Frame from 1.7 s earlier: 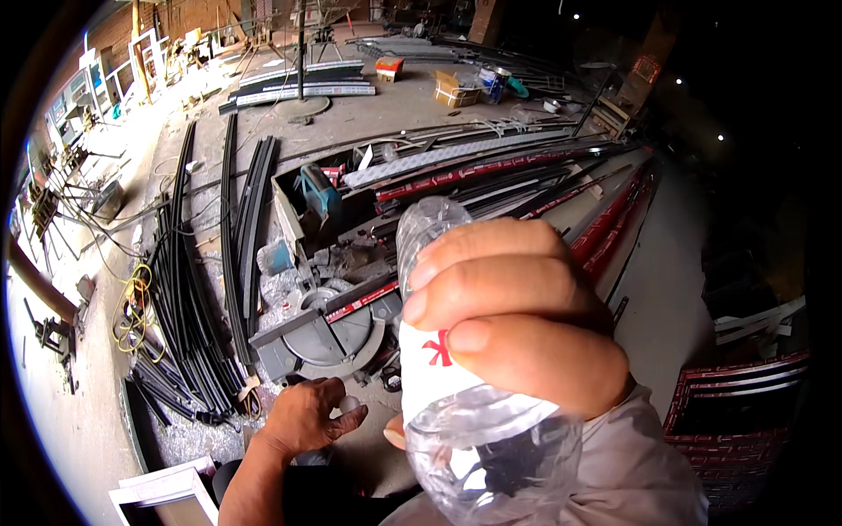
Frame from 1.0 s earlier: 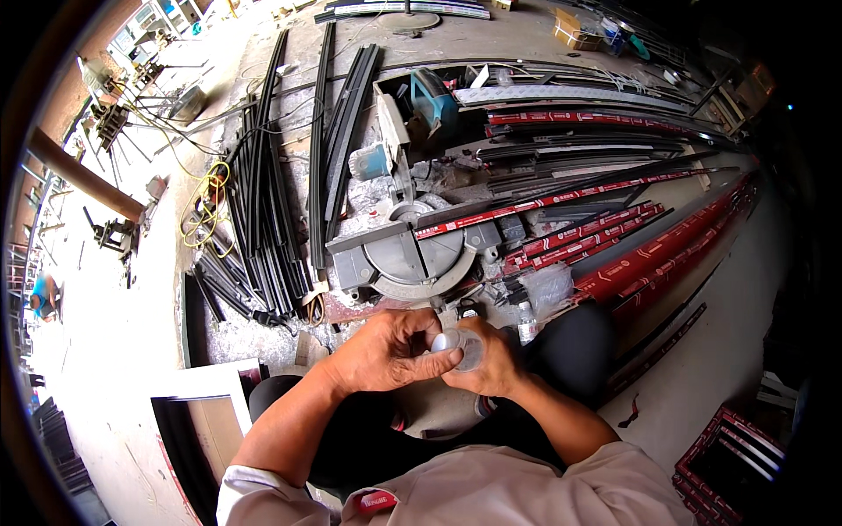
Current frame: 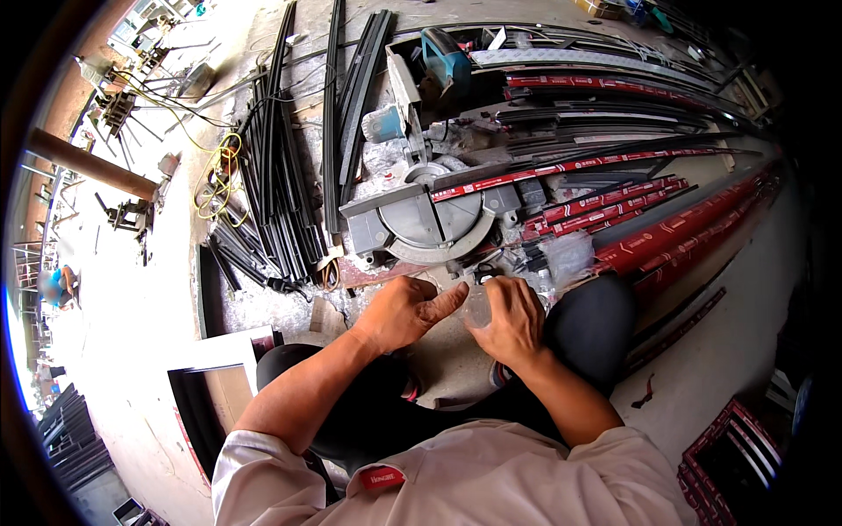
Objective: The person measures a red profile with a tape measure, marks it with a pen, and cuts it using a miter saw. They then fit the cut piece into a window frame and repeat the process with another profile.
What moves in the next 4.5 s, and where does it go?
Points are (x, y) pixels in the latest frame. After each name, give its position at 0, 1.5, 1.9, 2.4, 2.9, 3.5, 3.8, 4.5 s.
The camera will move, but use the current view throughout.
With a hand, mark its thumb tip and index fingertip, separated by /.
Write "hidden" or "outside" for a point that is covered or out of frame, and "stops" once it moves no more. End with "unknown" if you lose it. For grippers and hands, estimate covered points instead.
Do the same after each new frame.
clear plastic water bottle: (479, 305) (448, 355) (545, 264) (635, 334) (565, 381) (566, 391) hidden hidden
white bottle cap: hidden (422, 340) (554, 221) (661, 310) (575, 382) (565, 394) hidden hidden
left hand: (464, 296)/(422, 320) (420, 358)/(431, 332) (422, 313)/(418, 259) (379, 298)/(380, 282) (372, 295)/(368, 282) (378, 296)/(370, 282) (358, 299)/(352, 283) (263, 399)/(252, 394)
right hand: (474, 312)/(489, 283) (446, 385)/(438, 349) (516, 317)/(531, 250) (630, 321)/(643, 310) (558, 376)/(574, 366) (554, 399)/(571, 377) (585, 389)/(588, 378) (588, 215)/(583, 212)

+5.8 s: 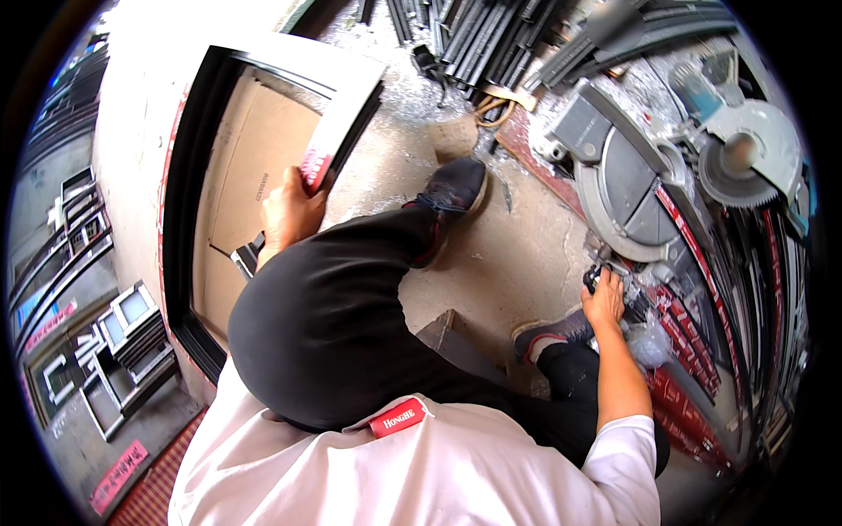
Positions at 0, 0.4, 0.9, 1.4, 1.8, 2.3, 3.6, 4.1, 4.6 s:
black tape measure with green blade: (596, 279) (590, 284) (551, 280) (508, 262) (458, 181) (419, 121) (486, 156) (506, 161) (482, 152)
black window frame with red film: (257, 197) (267, 198) (275, 213) (273, 199) (285, 186) stops
left hand: (330, 175)/(301, 187) (349, 165)/(319, 176) (351, 165)/(325, 173) (349, 159)/(327, 169) (358, 119)/(352, 111) (408, 111)/(397, 114) (288, 52)/(302, 50) stops
right hand: (586, 292)/(605, 270) (582, 296)/(601, 274) (540, 289)/(551, 278) (524, 259)/(519, 242) (474, 152)/(454, 147) (398, 131)/(416, 85) (483, 156)/(489, 147) (504, 159)/(514, 158) (479, 146)/(492, 146)

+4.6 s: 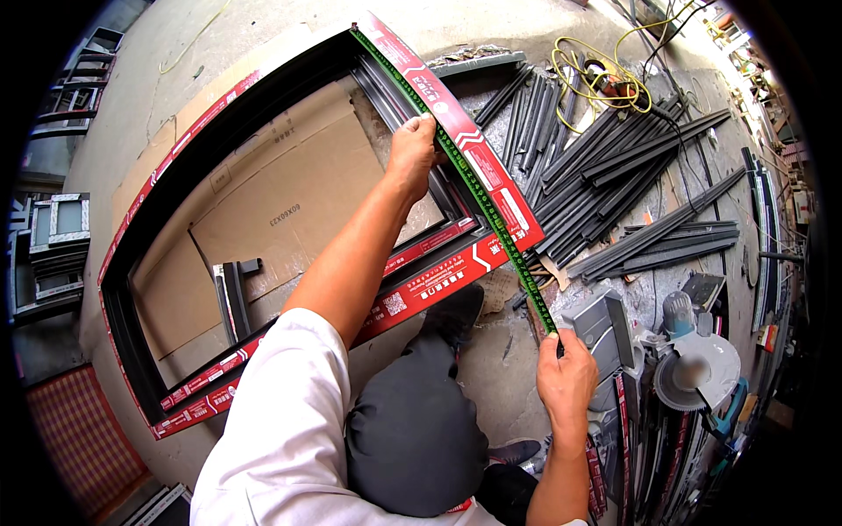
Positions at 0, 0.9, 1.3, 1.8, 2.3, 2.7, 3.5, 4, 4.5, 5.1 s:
black tape measure with green blade: (558, 346) (562, 336) (563, 336) (564, 336) (559, 345) (568, 347) (567, 335) (543, 282) (556, 422) (534, 439)
left hand: (434, 113)/(445, 122) (440, 123)/(448, 130) (441, 122)/(448, 136) (439, 121)/(447, 132) (440, 123)/(443, 130) (434, 121)/(438, 128) (432, 120)/(435, 126) (429, 115)/(433, 117) (545, 274)/(534, 284) (517, 356)/(487, 352)
right hand: (555, 338)/(557, 337) (559, 330)/(560, 338) (559, 329)/(561, 336) (559, 329)/(561, 336) (543, 341)/(560, 327) (550, 346)/(567, 329) (550, 332)/(556, 322) (517, 273)/(527, 275) (534, 410)/(543, 397) (517, 429)/(526, 420)

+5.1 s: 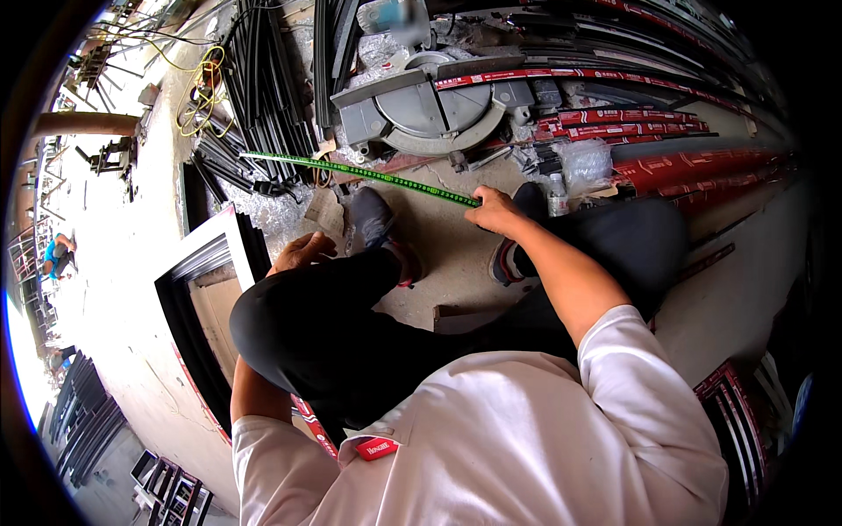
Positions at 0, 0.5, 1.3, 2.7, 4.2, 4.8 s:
long red and black profile: (579, 75) (579, 75) (562, 79) (487, 101) stops
left hand: (320, 231)/(333, 248) (375, 207)/(378, 218) (377, 179)/(379, 191) (376, 132)/(395, 138) (379, 131)/(397, 138) (390, 129)/(399, 139)
right hand: (469, 216)/(477, 200) (476, 210)/(481, 197) (552, 88)/(551, 97) (533, 97)/(531, 102) (521, 92)/(521, 100) (524, 94)/(520, 102)

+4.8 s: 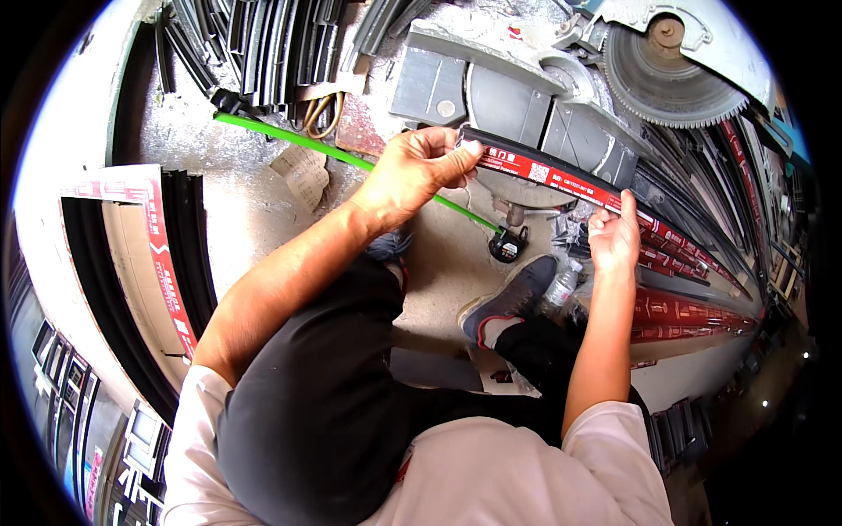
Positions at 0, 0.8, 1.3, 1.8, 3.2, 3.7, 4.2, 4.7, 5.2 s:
black tape measure with green blade: (507, 245) (507, 245) (507, 245) (507, 247) (606, 218) (614, 188) (609, 183) (607, 180) (599, 175)
long red and black profile: (605, 197) (552, 136) (533, 133) (538, 143) (508, 128) (506, 124) (513, 126) (522, 127) (559, 145)
left hand: (477, 147)/(477, 165) (242, 73)/(250, 82) (286, 74)/(291, 85) (285, 82)/(290, 91) (423, 149)/(419, 102) (392, 114)/(399, 81) (391, 112)/(397, 81) (390, 111)/(396, 80) (381, 110)/(390, 78)
right hand: (627, 190)/(616, 192) (595, 148)/(586, 148) (560, 140)/(549, 143) (501, 258)/(521, 239) (599, 223)/(595, 190) (610, 193)/(603, 163) (605, 185)/(597, 157) (602, 183)/(597, 158) (592, 178)/(591, 155)

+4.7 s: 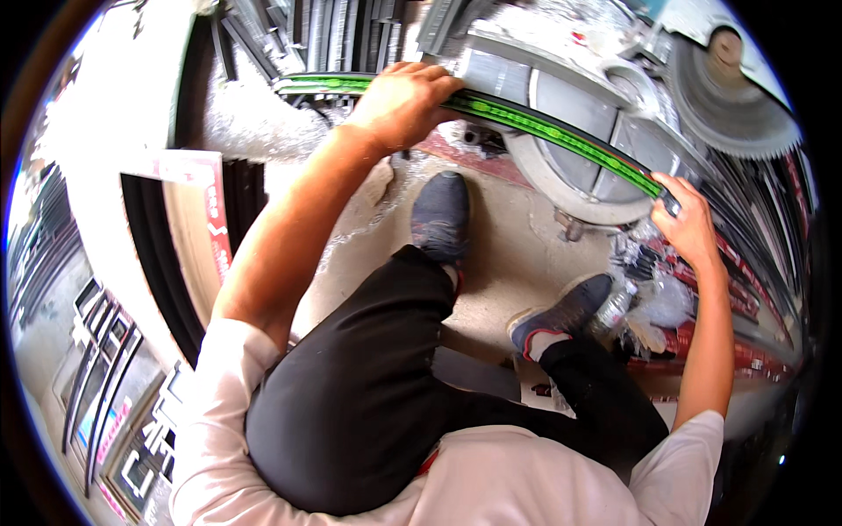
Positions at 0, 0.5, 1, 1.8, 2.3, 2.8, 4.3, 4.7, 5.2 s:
black tape measure with green blade: (668, 201) (662, 196) (665, 195) (663, 191) (655, 186) stops
long red and black profile: (585, 138) (622, 160) (600, 148) (589, 141) (628, 163) (633, 167) (632, 166) stops
left hand: (453, 113)/(458, 82) (444, 112)/(453, 80) (445, 114)/(453, 83) (451, 114)/(457, 82) (442, 110)/(451, 80) (435, 108)/(447, 79) (478, 126)/(491, 87) (596, 210)/(617, 164) (595, 209)/(610, 153)
right hand: (664, 204)/(660, 176) (654, 198)/(654, 173) (658, 192)/(657, 175) (657, 186)/(659, 178) (648, 185)/(654, 174) (645, 185)/(651, 176) (646, 183)/(641, 173) (640, 180)/(647, 178) (641, 181)/(649, 178)

